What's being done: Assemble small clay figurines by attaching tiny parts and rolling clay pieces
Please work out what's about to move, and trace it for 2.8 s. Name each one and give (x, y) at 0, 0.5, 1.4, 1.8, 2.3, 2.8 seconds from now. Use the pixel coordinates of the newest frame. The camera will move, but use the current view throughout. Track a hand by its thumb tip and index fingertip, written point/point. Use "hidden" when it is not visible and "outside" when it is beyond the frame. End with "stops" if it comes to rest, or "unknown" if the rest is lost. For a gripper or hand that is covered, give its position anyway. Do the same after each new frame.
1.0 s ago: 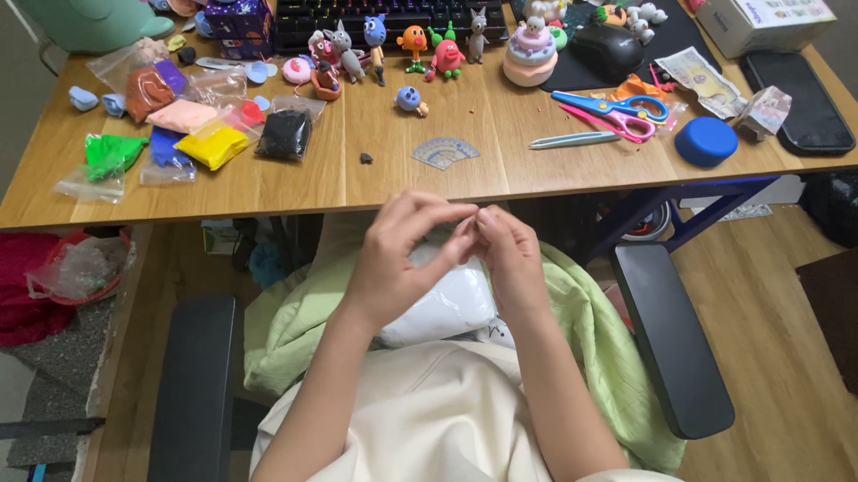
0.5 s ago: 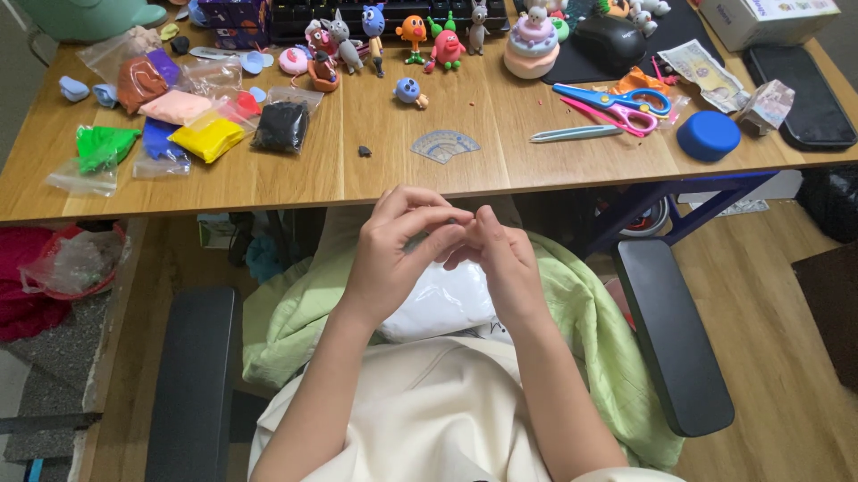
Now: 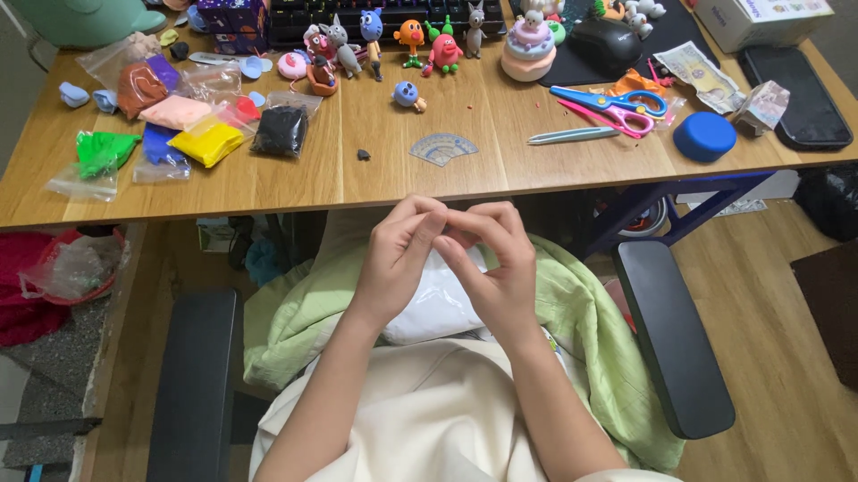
left hand: (437, 213)/(463, 235) (433, 210)/(457, 224) (344, 190)/(410, 177) (280, 191)/(360, 151) (257, 199)/(339, 138) (302, 199)/(389, 150)
right hand: (438, 237)/(446, 210) (497, 212)/(477, 250) (392, 275)/(380, 249) (364, 340)/(353, 272) (382, 326)/(371, 259) (380, 316)/(365, 248)

